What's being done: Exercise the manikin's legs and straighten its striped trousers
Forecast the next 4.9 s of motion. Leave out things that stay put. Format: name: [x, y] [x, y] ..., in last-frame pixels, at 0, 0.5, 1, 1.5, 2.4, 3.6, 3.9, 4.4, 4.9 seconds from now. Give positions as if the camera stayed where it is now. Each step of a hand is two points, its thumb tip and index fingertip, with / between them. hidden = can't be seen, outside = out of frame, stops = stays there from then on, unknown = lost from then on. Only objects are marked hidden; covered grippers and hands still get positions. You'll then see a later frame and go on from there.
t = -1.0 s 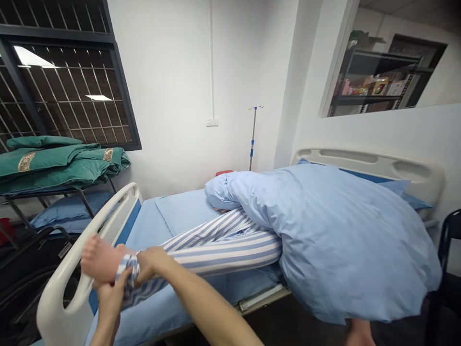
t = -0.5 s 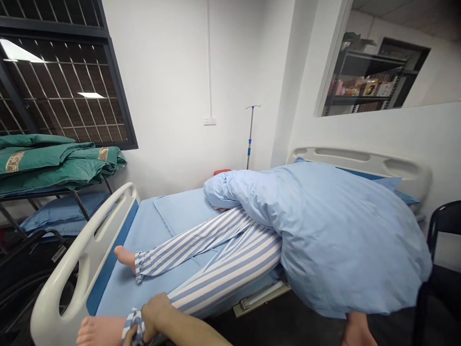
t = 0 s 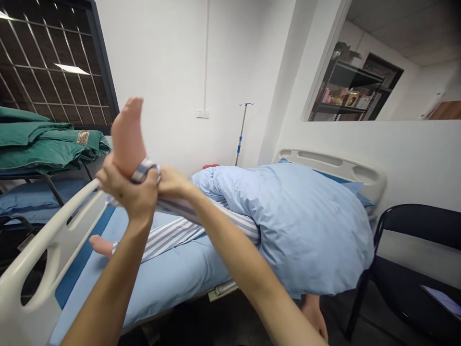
manikin leg in striped trousers: [184, 209] [191, 225] [183, 278] [186, 243] [189, 232] [191, 262] stops
left hand: [152, 172]/[114, 155] [125, 201]/[92, 196] unknown
right hand: [147, 191]/[150, 187] [124, 226]/[131, 216] [91, 262]/[92, 254] [120, 253]/[126, 244] [123, 231]/[128, 221] [120, 295]/[126, 276] [123, 300]/[125, 274] [169, 256]/[171, 250] [189, 247]/[190, 250]

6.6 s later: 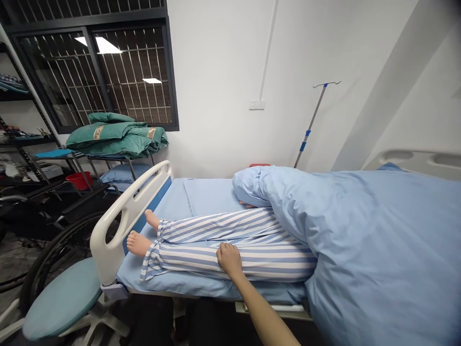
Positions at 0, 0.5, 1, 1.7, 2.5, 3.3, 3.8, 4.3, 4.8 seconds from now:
right hand: [221, 249]/[221, 250] [221, 248]/[221, 250] [221, 248]/[221, 250] [221, 248]/[221, 250] [222, 248]/[222, 250] [228, 254]/[226, 247] [222, 277]/[227, 254] [218, 272]/[229, 257] [218, 273]/[229, 259]

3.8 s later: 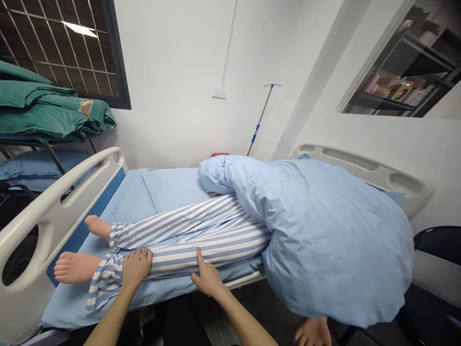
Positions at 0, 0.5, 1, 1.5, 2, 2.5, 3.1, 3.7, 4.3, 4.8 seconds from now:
left hand: [147, 256]/[148, 254] [146, 256]/[148, 253] [147, 256]/[148, 253] [145, 256]/[147, 253] [146, 256]/[149, 253] [145, 256]/[148, 253] [102, 237]/[104, 229] [107, 208]/[103, 212] unknown
right hand: [196, 274]/[199, 248] [192, 271]/[201, 250] [192, 272]/[201, 252] [194, 279]/[201, 255] [174, 257]/[169, 251] [149, 243]/[149, 245] [148, 246]/[150, 248] [147, 248]/[149, 249] [149, 245]/[149, 247] [179, 241]/[182, 240]

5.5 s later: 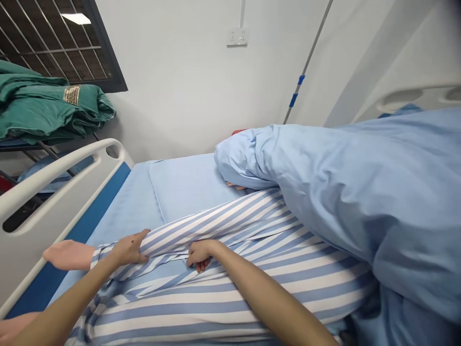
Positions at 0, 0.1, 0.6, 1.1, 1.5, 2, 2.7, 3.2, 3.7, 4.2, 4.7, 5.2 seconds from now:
manikin leg in striped trousers: [196, 229] [197, 229] [194, 214] [225, 172] [227, 169] [202, 218] [231, 173] [221, 182] [205, 216] [232, 174] [212, 192] [201, 216]
left hand: [149, 256]/[153, 230] [141, 257]/[146, 234] [124, 238]/[132, 220] [186, 233]/[180, 217] [181, 232]/[176, 215] [107, 247]/[121, 217] [190, 234]/[183, 218] [152, 233]/[149, 217] [121, 238]/[127, 215] [181, 234]/[173, 216] [146, 232]/[145, 213] [130, 236]/[135, 219]
right hand: [191, 268]/[196, 269] [190, 270]/[195, 270] [182, 236]/[181, 239] [220, 202]/[217, 195] [221, 202]/[216, 191] [188, 239]/[188, 241] [228, 205]/[235, 208] [206, 220]/[204, 218] [188, 241]/[187, 242] [221, 210]/[220, 211] [200, 224]/[198, 223] [188, 243]/[185, 242]

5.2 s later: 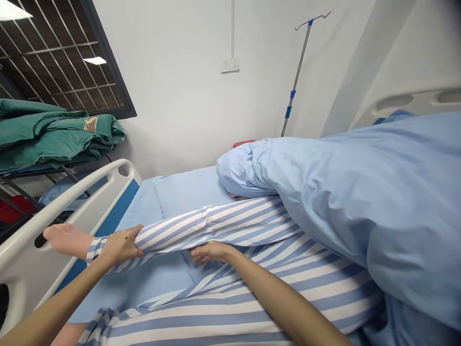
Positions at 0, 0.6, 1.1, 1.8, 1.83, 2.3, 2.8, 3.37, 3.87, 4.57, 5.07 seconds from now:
manikin leg in striped trousers: [227, 315] [227, 315] [208, 315] [211, 315] [211, 317] [245, 269] [239, 283] [209, 330] [236, 291] [228, 301] [209, 334]
manikin leg in striped trousers: [202, 227] [194, 236] [188, 260] stops
left hand: [139, 250]/[143, 233] [145, 260]/[151, 241] outside/[148, 312] outside/[118, 319] outside/[119, 318] outside/[179, 302] outside/[157, 294] outside outside/[155, 324] outside/[136, 322] outside
right hand: [192, 254]/[190, 254] [201, 271]/[194, 260] [198, 290]/[194, 284] outside outside outside outside outside outside outside outside

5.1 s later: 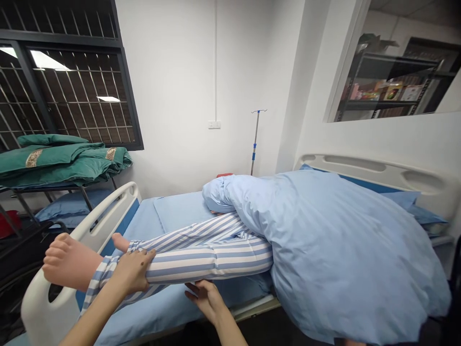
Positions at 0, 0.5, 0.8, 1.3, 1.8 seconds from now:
manikin leg in striped trousers: [196, 263] [203, 254] [208, 250] [202, 258] [190, 271]
left hand: [142, 281]/[154, 256] [160, 282]/[164, 255] [172, 289]/[173, 266] [155, 284]/[161, 259] [131, 295]/[144, 271]
right hand: [198, 285]/[200, 283] [211, 268]/[215, 268] [210, 269]/[212, 264] [207, 275]/[211, 275] [197, 289]/[197, 290]

